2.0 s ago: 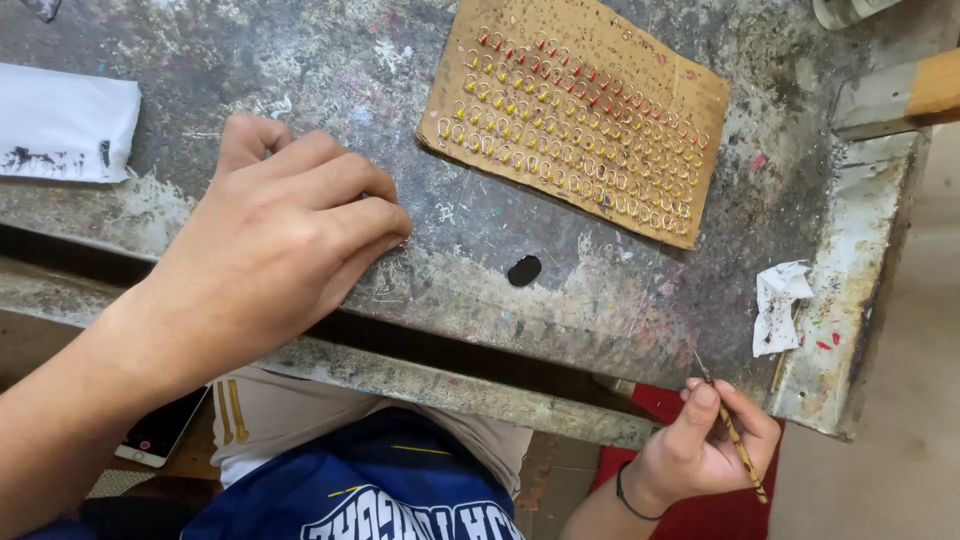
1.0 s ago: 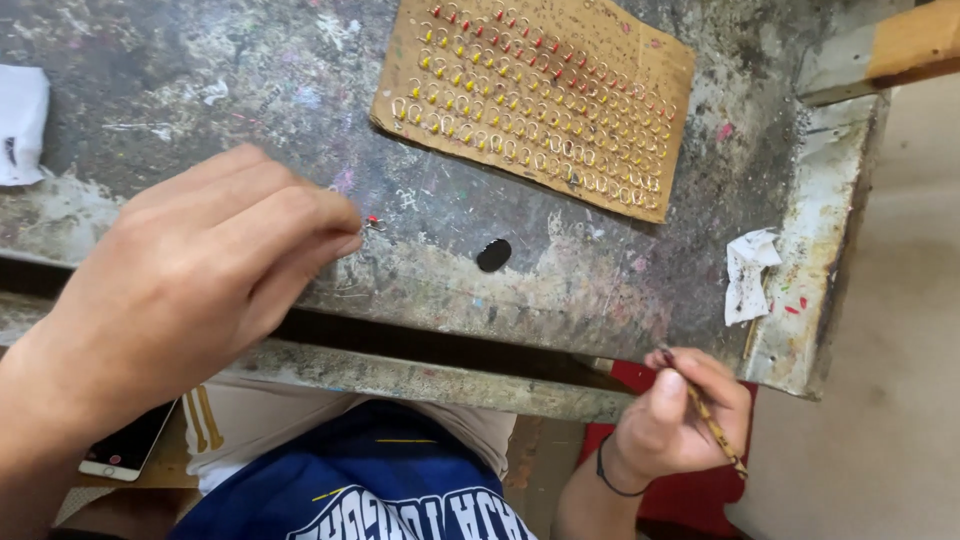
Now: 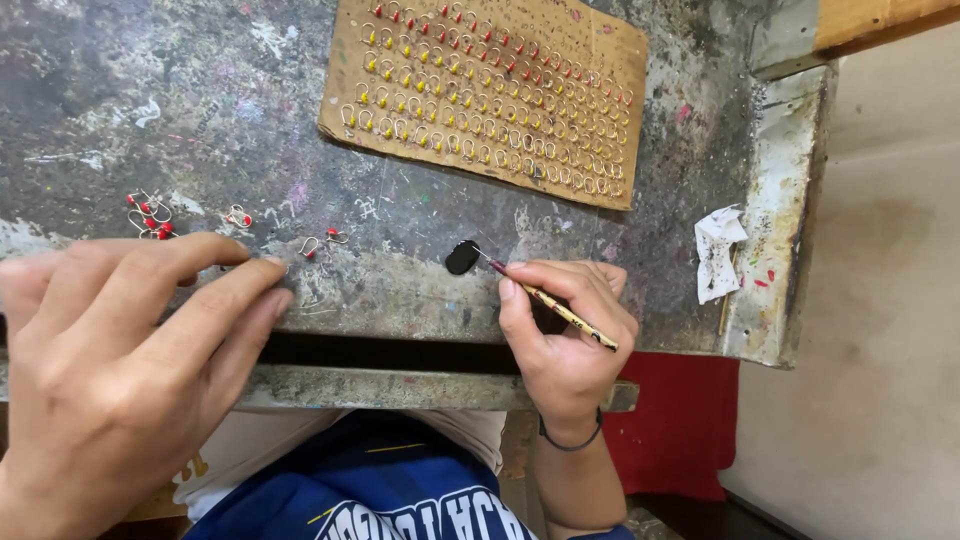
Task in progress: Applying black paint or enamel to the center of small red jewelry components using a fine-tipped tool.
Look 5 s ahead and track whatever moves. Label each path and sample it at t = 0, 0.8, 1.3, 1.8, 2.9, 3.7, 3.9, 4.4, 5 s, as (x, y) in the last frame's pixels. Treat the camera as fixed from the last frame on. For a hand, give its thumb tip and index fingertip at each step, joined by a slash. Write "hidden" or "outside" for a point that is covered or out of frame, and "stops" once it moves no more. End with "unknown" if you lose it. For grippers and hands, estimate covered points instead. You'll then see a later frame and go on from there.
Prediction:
fine-tipped paint tool with patterned handle: (549, 301) (544, 427) (487, 411) (477, 404) (474, 404) (489, 413) (573, 333) (544, 302) (489, 417)
left hand: (283, 279)/(274, 275) (394, 379)/(395, 380) (381, 362)/(379, 371) (384, 361)/(375, 376) (384, 361)/(372, 374) (377, 363)/(372, 375) (371, 364)/(365, 378) (382, 361)/(368, 379) (380, 361)/(371, 374)
right hand: (510, 275)/(511, 278) (514, 413)/(511, 401) (429, 385)/(459, 392) (421, 380)/(448, 386) (421, 379)/(448, 385) (443, 381)/(465, 384) (523, 295)/(526, 292) (500, 272)/(498, 271) (438, 392)/(465, 395)

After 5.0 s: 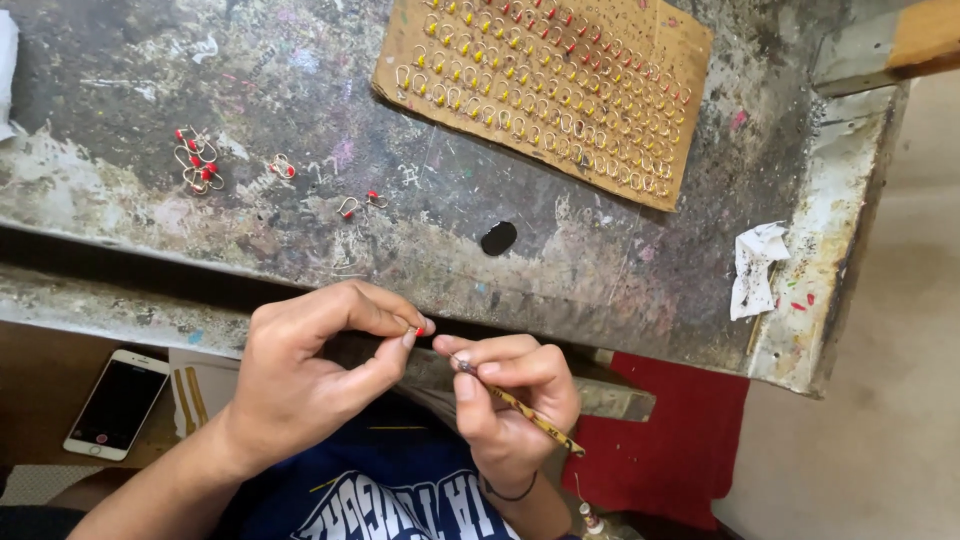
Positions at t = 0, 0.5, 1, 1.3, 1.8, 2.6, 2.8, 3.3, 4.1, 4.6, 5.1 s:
fine-tipped paint tool with patterned handle: (511, 402) (502, 384) (501, 382) (500, 383) (499, 382) (575, 391) (596, 305) (582, 293) (502, 389) stops
right hand: (462, 371)/(490, 377) (448, 354)/(474, 362) (448, 354)/(474, 362) (448, 354)/(470, 361) (445, 352)/(471, 360) (514, 336)/(532, 338) (547, 259)/(551, 263) (531, 253)/(535, 256) (453, 363)/(479, 372) stops

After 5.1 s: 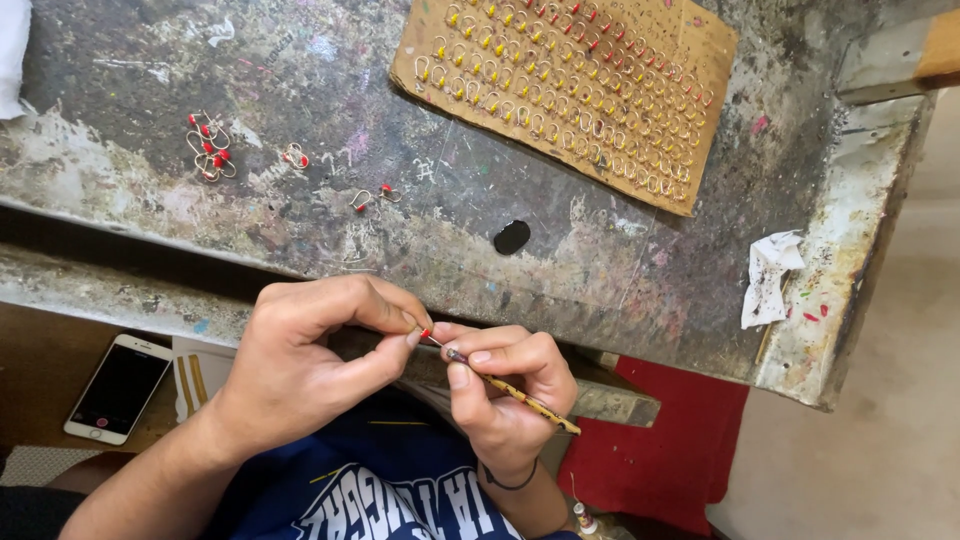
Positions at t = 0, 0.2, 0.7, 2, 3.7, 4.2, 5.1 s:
fine-tipped paint tool with patterned handle: (506, 387) (505, 387) (507, 387) (506, 387) (720, 403) (723, 405) (725, 417)
right hand: (456, 361)/(482, 367) (455, 362)/(481, 368) (457, 362)/(482, 367) (456, 359)/(483, 365) (713, 364)/(722, 369) (718, 363)/(724, 372) (699, 376)/(715, 375)

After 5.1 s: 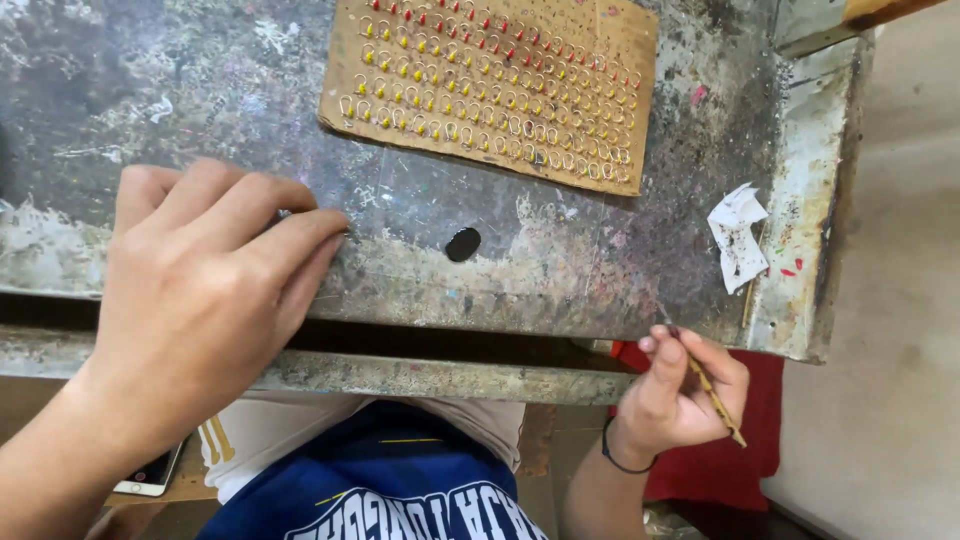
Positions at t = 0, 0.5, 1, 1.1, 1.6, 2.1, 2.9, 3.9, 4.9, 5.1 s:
fine-tipped paint tool with patterned handle: (702, 378) (559, 291) (549, 281) (550, 280) (574, 384) (490, 396) (486, 390) (485, 391) (483, 392) (491, 394)
left hand: (345, 218)/(335, 225) (382, 369)/(384, 365) (387, 356)/(389, 359) (387, 352)/(387, 358) (394, 343)/(387, 355) (395, 343)/(389, 351) (389, 344)/(387, 353) stops
right hand: (671, 341)/(688, 339) (522, 263)/(523, 266) (512, 256)/(512, 258) (513, 256)/(513, 257) (525, 346)/(538, 343) (441, 367)/(468, 373) (436, 364)/(462, 370) (435, 362)/(460, 370) (431, 365)/(457, 370) (444, 369)/(467, 369)

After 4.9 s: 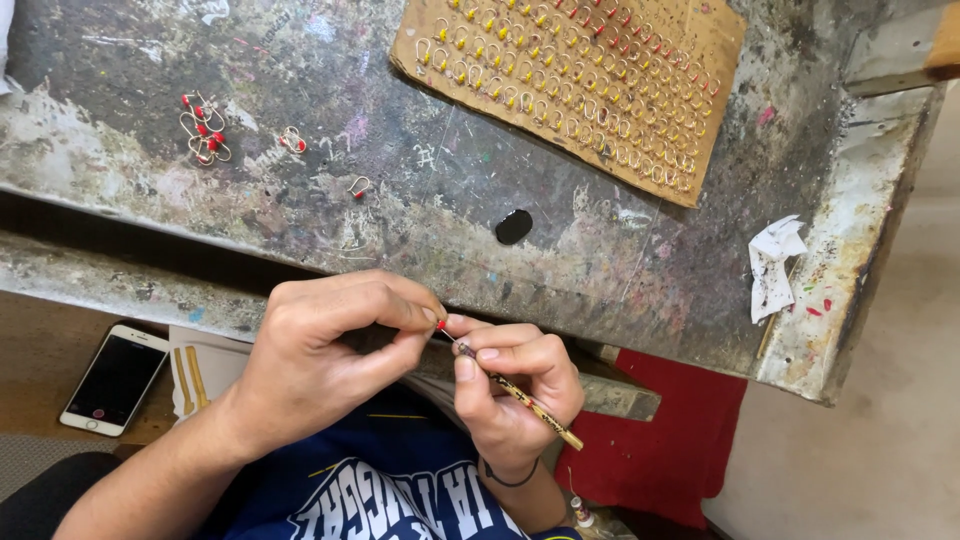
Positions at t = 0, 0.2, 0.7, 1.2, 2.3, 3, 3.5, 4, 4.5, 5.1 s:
fine-tipped paint tool with patterned handle: (514, 390) (526, 394) (609, 291) (606, 287) (523, 385) (521, 384) (521, 384) (519, 384) (623, 317) (602, 283)
right hand: (463, 353)/(490, 363) (479, 360)/(502, 364) (569, 253)/(569, 256) (564, 250)/(564, 252) (467, 348)/(493, 361) (467, 347)/(492, 361) (465, 347)/(490, 357) (465, 347)/(489, 358) (581, 277)/(588, 275) (563, 249)/(570, 250)

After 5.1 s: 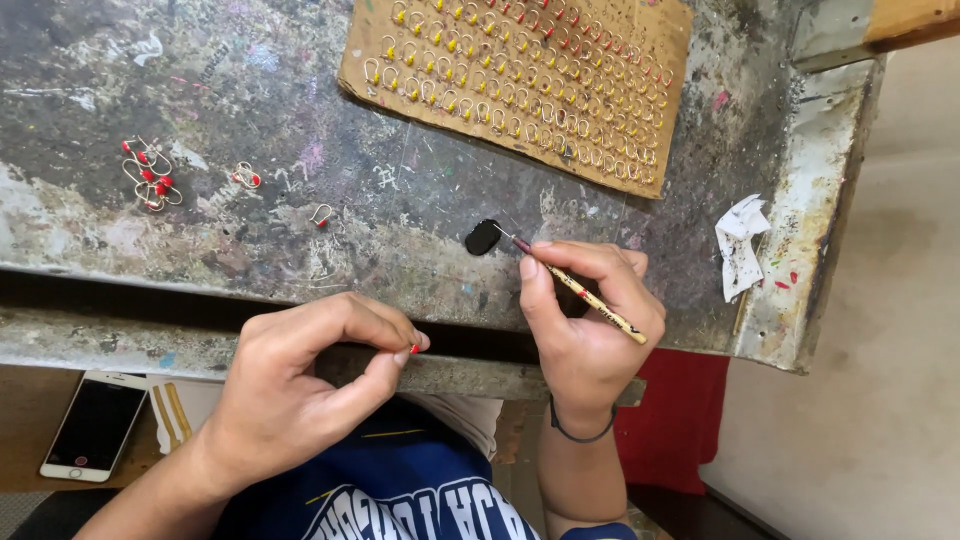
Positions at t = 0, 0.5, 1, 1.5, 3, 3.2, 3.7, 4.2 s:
fine-tipped paint tool with patterned handle: (573, 285) (513, 407) (498, 392) (498, 390) (497, 394) (496, 393) (496, 393) (537, 413)
right hand: (533, 255)/(539, 256) (475, 383)/(493, 378) (446, 370)/(474, 376) (443, 365)/(470, 371) (445, 368)/(470, 375) (444, 368)/(470, 375) (445, 368)/(470, 375) (493, 384)/(523, 383)

